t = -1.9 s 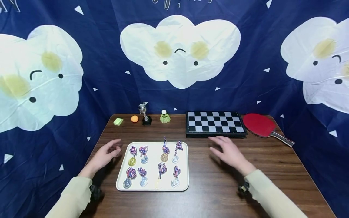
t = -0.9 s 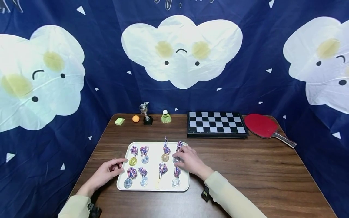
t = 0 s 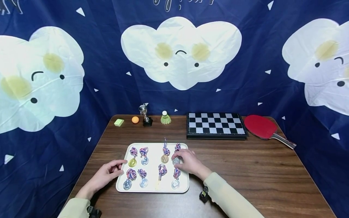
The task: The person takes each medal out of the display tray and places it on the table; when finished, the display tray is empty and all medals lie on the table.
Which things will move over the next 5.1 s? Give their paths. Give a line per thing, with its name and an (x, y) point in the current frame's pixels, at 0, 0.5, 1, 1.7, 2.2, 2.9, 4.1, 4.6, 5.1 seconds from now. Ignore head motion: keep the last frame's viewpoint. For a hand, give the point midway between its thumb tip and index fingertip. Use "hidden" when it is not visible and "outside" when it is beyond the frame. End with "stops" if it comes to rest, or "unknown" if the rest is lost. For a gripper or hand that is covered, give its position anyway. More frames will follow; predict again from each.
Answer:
silver medal with striped ribbon: (176, 160) (177, 159) (194, 152) (201, 155) stops
bronze medal with striped ribbon: (165, 156) (165, 156) (165, 156) (165, 156) (165, 156) (165, 155) (195, 151) (215, 153) (215, 153)
right hand: (168, 164) (170, 162) (188, 154) (194, 157) (177, 153) (158, 160) (189, 154) (208, 155) (207, 153)

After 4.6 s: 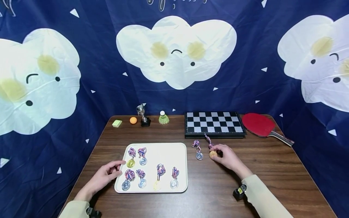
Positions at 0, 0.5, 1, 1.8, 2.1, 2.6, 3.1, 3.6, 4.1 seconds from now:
silver medal with striped ribbon: (174, 180) (174, 180) (174, 180) (174, 182) (175, 181) (191, 165) (223, 150) (225, 152) hidden
right hand: (206, 154) (205, 152) (177, 171) (166, 186) (167, 185) (185, 168) (217, 152) (219, 152) (210, 152)

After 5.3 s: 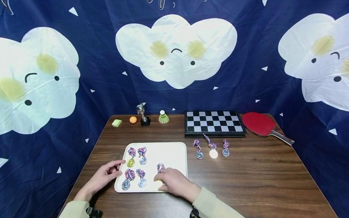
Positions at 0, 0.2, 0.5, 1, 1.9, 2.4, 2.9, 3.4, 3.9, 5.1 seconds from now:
gold medal with striped ribbon: (159, 182) (158, 182) (158, 182) (166, 176) (235, 152) (239, 153) stops
silver medal with striped ribbon: (143, 158) (143, 158) (143, 158) (143, 158) (143, 158) (143, 158) (143, 158) (143, 158) (142, 159) (150, 159)
right hand: (151, 187) (152, 187) (152, 187) (161, 180) (228, 154) (234, 154) (213, 147) (155, 160) (134, 162) (143, 162)

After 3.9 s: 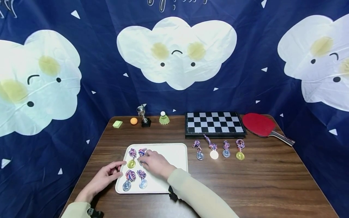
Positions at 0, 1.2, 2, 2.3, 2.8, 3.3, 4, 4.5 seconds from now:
silver medal with striped ribbon: (142, 160) (151, 160) (188, 162) (198, 170) stops
right hand: (135, 162) (144, 163) (184, 165) (193, 173) (191, 174) (157, 177) (134, 188) (137, 188)

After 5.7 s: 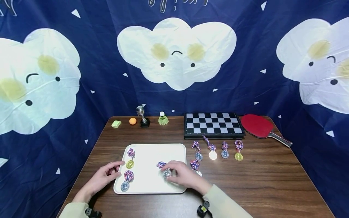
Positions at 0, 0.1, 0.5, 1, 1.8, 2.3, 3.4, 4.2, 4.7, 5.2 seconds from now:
silver medal with striped ribbon: (166, 172) (174, 170) (201, 167) (211, 170) stops
silver medal with striped ribbon: (126, 183) (126, 183) (126, 183) (126, 183) (126, 183) (126, 183) (126, 183) (129, 185) (146, 179) (181, 168)
right hand: (159, 176) (167, 174) (194, 170) (205, 173) (192, 169) (139, 185) (119, 190) (122, 188) (139, 183) (175, 171)

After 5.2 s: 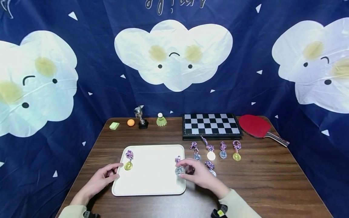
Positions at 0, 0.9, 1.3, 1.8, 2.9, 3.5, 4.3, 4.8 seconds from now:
silver medal with striped ribbon: (179, 169) (225, 170) stops
gold medal with striped ribbon: (129, 163) (129, 163) (129, 163) (129, 163) (128, 163) (130, 164) (147, 165) (182, 158)
right hand: (174, 172) (220, 173) (221, 174) (201, 158) (122, 165) (124, 167) (141, 167) (177, 161)

